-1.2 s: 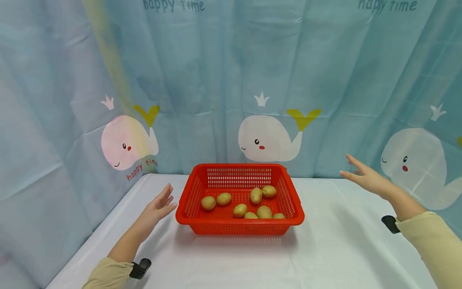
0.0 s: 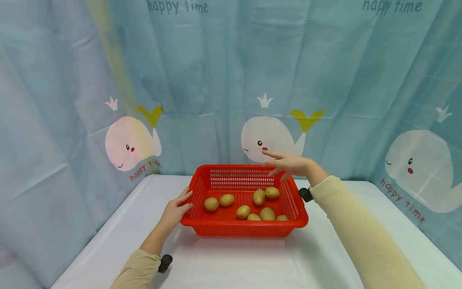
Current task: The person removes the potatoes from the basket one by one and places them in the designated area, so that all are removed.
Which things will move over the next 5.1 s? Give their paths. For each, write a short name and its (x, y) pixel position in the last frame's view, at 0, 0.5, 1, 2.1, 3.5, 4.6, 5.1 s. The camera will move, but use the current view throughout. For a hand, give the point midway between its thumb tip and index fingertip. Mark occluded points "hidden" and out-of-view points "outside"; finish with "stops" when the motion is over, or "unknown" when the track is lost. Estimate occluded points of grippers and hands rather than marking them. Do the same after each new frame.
small yellow potato: (243, 212) (243, 212) (243, 212) (242, 206) (278, 176) (307, 181) (307, 187)
right hand: (260, 159) (243, 183) (238, 203) (235, 204) (274, 175) (304, 179) (304, 186)

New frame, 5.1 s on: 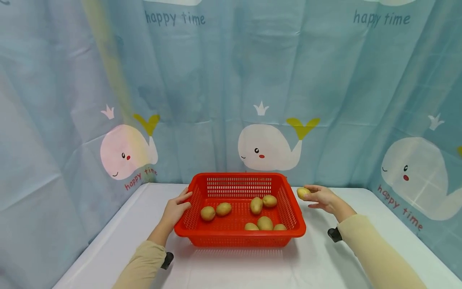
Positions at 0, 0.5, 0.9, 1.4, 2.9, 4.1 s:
small yellow potato: (304, 193) (307, 204) stops
right hand: (301, 193) (305, 204) (306, 204) (308, 205) (308, 177) (261, 174)

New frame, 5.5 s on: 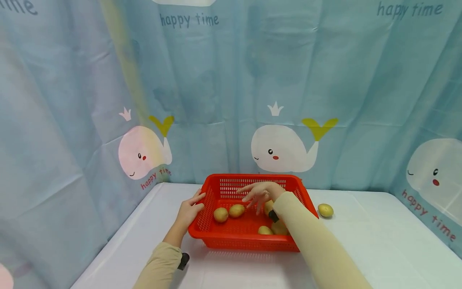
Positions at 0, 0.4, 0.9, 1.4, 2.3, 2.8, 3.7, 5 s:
oblong yellow potato: (237, 210) (237, 210) (237, 210) (237, 211) (245, 202) (256, 194) (278, 187) (303, 185)
right hand: (235, 198) (233, 205) (232, 209) (232, 211) (240, 202) (251, 193) (274, 187) (300, 183)

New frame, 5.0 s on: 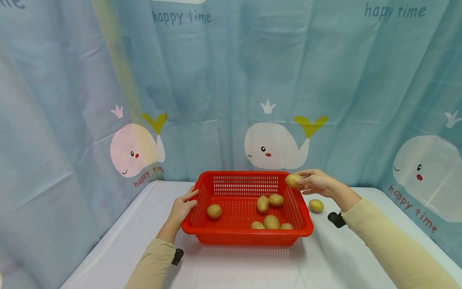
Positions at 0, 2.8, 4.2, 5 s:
oblong yellow potato: (295, 181) (342, 206) stops
right hand: (292, 179) (345, 208) unknown

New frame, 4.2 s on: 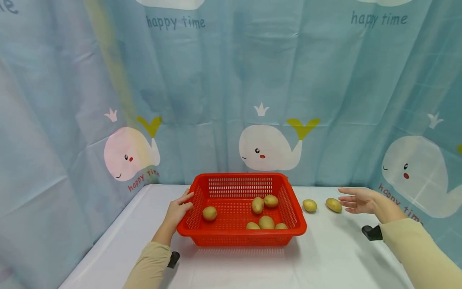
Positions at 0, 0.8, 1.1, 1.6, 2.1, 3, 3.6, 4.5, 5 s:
round yellow potato: (209, 214) (209, 214) (209, 214) (209, 214) (209, 214) (209, 214) (209, 214) (216, 206) (230, 191)

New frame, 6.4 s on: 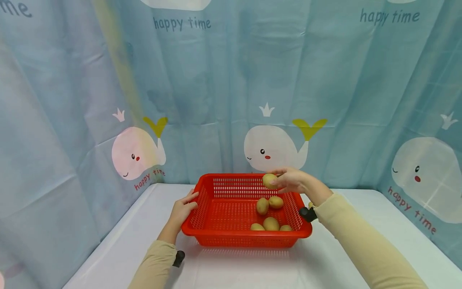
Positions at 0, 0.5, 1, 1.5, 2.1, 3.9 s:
round yellow potato: (270, 181) (280, 181) (290, 183) (302, 181) (316, 182) hidden
right hand: (264, 179) (274, 180) (284, 181) (298, 179) (313, 180) unknown

